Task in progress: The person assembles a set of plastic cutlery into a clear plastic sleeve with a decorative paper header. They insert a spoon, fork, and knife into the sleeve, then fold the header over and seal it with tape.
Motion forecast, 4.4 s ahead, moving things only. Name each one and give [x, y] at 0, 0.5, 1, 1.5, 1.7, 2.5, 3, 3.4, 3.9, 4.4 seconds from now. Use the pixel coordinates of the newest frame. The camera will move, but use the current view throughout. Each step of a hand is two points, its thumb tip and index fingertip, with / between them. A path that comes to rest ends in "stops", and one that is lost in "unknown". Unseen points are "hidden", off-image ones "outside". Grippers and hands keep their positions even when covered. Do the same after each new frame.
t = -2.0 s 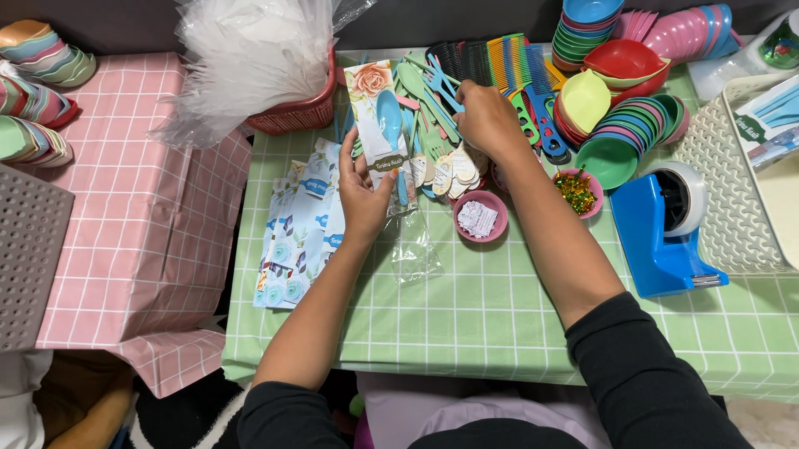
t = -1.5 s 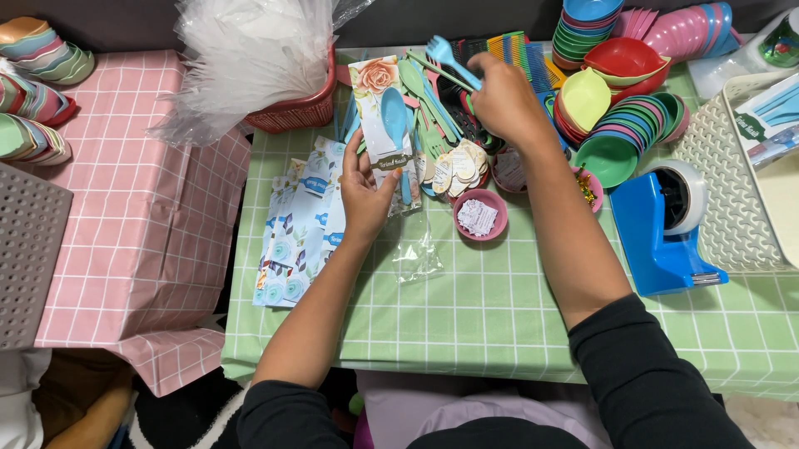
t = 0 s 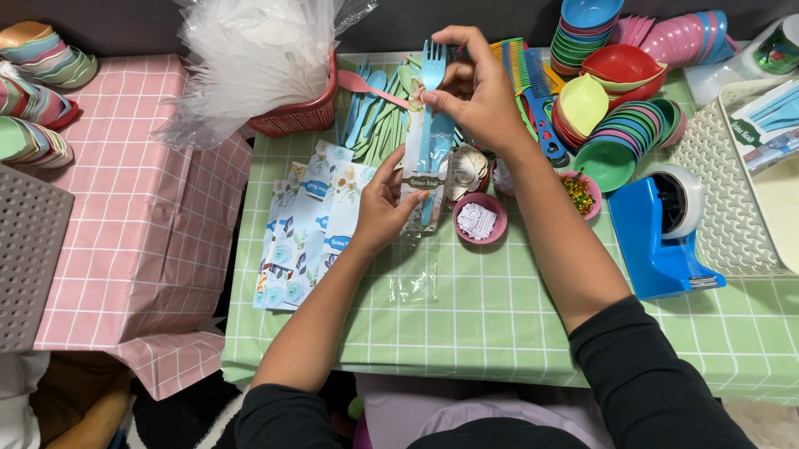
clear plastic sleeve with floral card and blue spoon: [422, 172] [423, 173] [419, 169] [405, 164] [388, 156] [393, 157] [395, 158] [405, 161] stops
blue plastic fork: [429, 102] [425, 142] [421, 160] [409, 152] [393, 145] [397, 148] [399, 149] [409, 152] [411, 151] [416, 151]
blue plastic chopstick: hidden hidden hidden hidden [436, 111] [444, 104] [473, 25] [498, 6] [426, 19] [410, 50]
left hand: [427, 195]/[405, 147] [427, 194]/[404, 145] [423, 190]/[397, 141] [408, 181]/[380, 136] [395, 175]/[367, 135] [398, 176]/[373, 138] [399, 176]/[377, 141] [408, 180]/[387, 144] [410, 182]/[389, 144] [415, 183]/[393, 144]
right hand: [424, 98]/[435, 44] [429, 89]/[429, 80] [421, 112]/[416, 108] [430, 94]/[422, 93] [439, 101]/[434, 99] [460, 112]/[460, 114] [502, 64]/[494, 63] [487, 32]/[481, 53] [418, 41]/[411, 30] [405, 65]/outside

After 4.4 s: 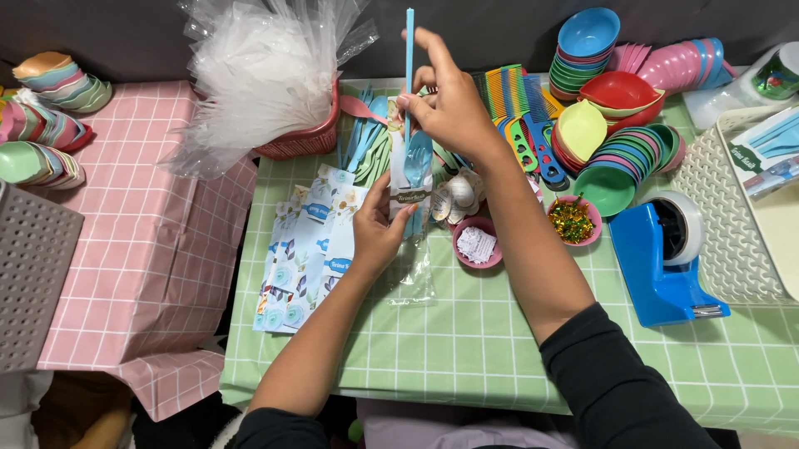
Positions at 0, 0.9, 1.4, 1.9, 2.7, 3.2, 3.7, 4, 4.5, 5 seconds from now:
clear plastic sleeve with floral card and blue spoon: [409, 185] [404, 186] [396, 181] [389, 178] [398, 182] [404, 186] [406, 188] [407, 189] [405, 186] [399, 181]
blue plastic fork: [416, 176] [409, 176] [401, 173] [391, 170] [400, 174] [407, 177] [411, 179] [412, 180] [410, 179] [402, 175]
blue plastic chopstick: [408, 82] [397, 152] [386, 166] [379, 166] [388, 172] [396, 174] hidden hidden hidden hidden
blue plastic chopstick: hidden hidden hidden hidden [460, 45] [412, 77] [396, 103] [397, 105] [395, 116] [384, 155]
left hand: [415, 208]/[393, 169] [411, 205]/[385, 168] [402, 199]/[375, 166] [394, 199]/[367, 164] [403, 201]/[378, 168] [408, 205]/[386, 170] [410, 206]/[389, 172] [412, 208]/[390, 173] [411, 206]/[387, 171] [406, 202]/[381, 167]
right hand: [404, 96]/[403, 34] [385, 114]/[389, 93] [378, 127]/[369, 123] [455, 138]/[443, 122] [460, 79]/[461, 90] [402, 87]/[398, 89] [398, 117]/[384, 64] [393, 127]/[401, 30] [389, 133]/[385, 43] [376, 138]/[370, 101]

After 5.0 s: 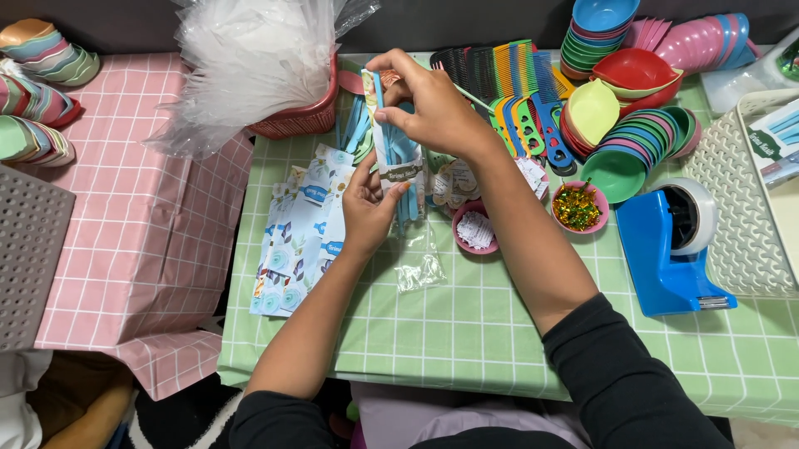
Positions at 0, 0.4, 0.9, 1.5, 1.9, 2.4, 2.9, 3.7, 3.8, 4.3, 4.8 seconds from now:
clear plastic sleeve with floral card and blue spoon: [399, 163] [399, 163] [399, 167] [396, 170] [396, 179] [398, 188] [396, 199] [393, 159] [394, 157] [394, 166] [390, 157]
blue plastic fork: [403, 157] [403, 158] [402, 162] [399, 170] [398, 177] [401, 188] [401, 199] [395, 163] [395, 161] [397, 171] [395, 161]
blue plastic chopstick: [385, 135] [387, 156] [387, 162] [382, 171] hidden hidden hidden hidden hidden hidden hidden
right hand: [376, 116]/[370, 76] [377, 115]/[369, 104] [404, 78]/[389, 22] [412, 93]/[373, 83] [411, 107]/[372, 99] [402, 115]/[372, 117] [386, 150]/[369, 133] [406, 87]/[396, 88] [403, 95]/[394, 79] [405, 107]/[396, 102] [404, 89]/[403, 93]

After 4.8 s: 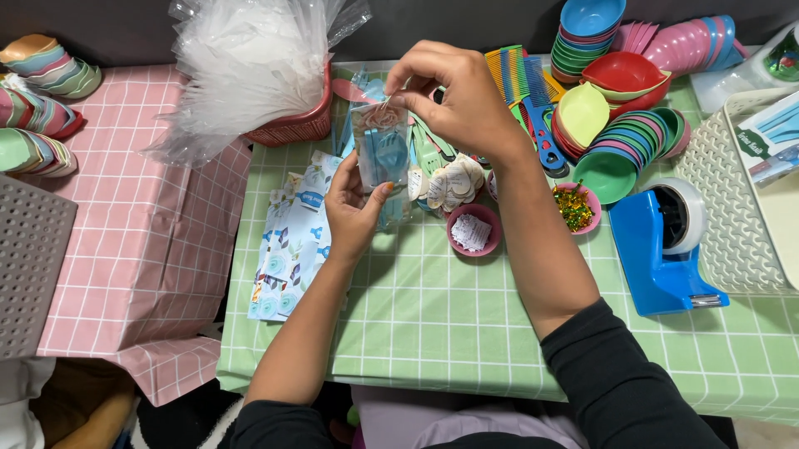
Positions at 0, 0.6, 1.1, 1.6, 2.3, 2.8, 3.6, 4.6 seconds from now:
clear plastic sleeve with floral card and blue spoon: [383, 162] [388, 166] [387, 163] [384, 160] [378, 159] [387, 160] [398, 164] [402, 165]
blue plastic fork: [388, 166] [393, 166] [391, 163] [388, 165] [384, 169] [391, 166] [401, 173] [406, 171]
left hand: [391, 184]/[365, 148] [392, 184]/[379, 160] [385, 183]/[367, 152] [382, 181]/[362, 150] [381, 180]/[360, 148] [381, 182]/[364, 154] [393, 190]/[376, 162] [394, 189]/[381, 162]
right hand: [393, 96]/[391, 99] [384, 121]/[385, 118] [399, 97]/[370, 87] [381, 105]/[378, 90] [376, 132]/[371, 90] [397, 97]/[395, 104] [407, 103]/[415, 93] [445, 103]/[432, 109]

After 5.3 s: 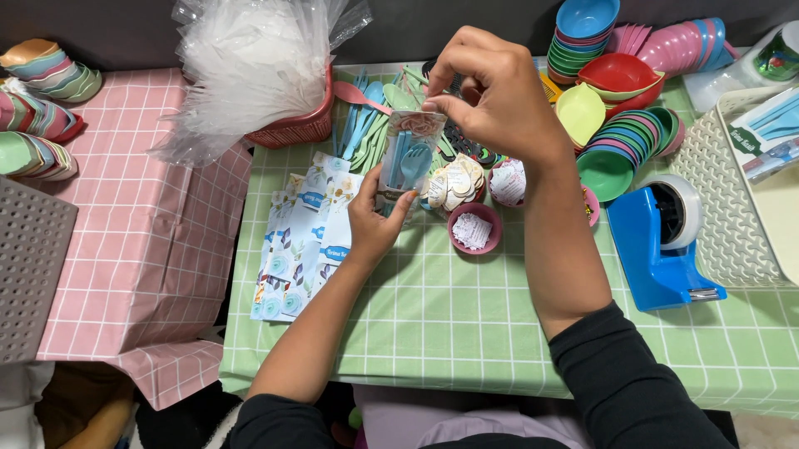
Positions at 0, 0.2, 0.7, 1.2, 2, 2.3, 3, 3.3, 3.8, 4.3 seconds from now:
right hand: [421, 102]/[436, 101] [430, 88]/[447, 90] [469, 91]/[451, 94] [437, 100]/[451, 81] [446, 117]/[447, 117] [435, 122]/[434, 117] [439, 107]/[438, 103] [423, 118]/[430, 115] [419, 127]/[414, 115] [423, 118]/[428, 117]

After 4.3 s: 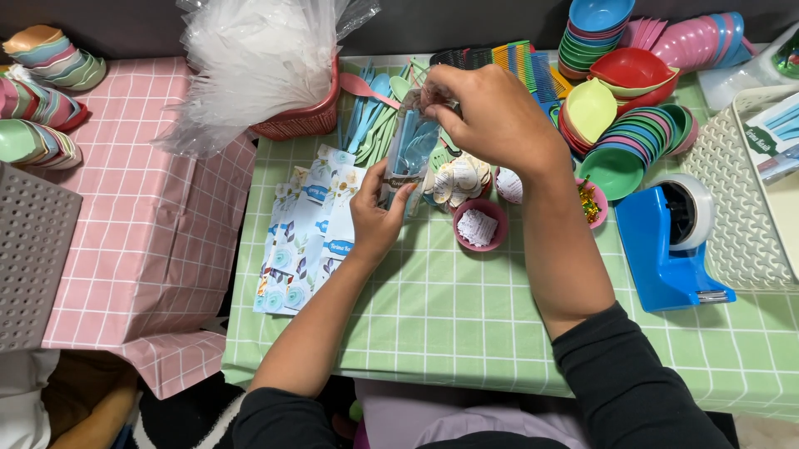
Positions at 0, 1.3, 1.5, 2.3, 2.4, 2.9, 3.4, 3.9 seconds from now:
clear plastic sleeve with floral card and blue spoon: [413, 150] [434, 154] [431, 155] [525, 216] [541, 220] [528, 270] [549, 287] [551, 301]
blue plastic fork: [416, 157] [435, 161] [433, 165] [530, 227] [544, 233] [528, 285] [549, 307] [554, 317]
left hand: [412, 185]/[395, 161] [425, 190]/[414, 174] [431, 188]/[418, 177] [537, 244]/[520, 223] [540, 242]/[530, 225] [501, 211]/[501, 215] [521, 229]/[524, 235] [539, 236]/[539, 219]
right hand: [430, 111]/[435, 110] [578, 8]/[584, 32] [697, 178]/[670, 163] [530, 266]/[545, 209] [523, 265]/[540, 215] [523, 297]/[528, 260] [572, 256]/[584, 219] [564, 261]/[574, 222]

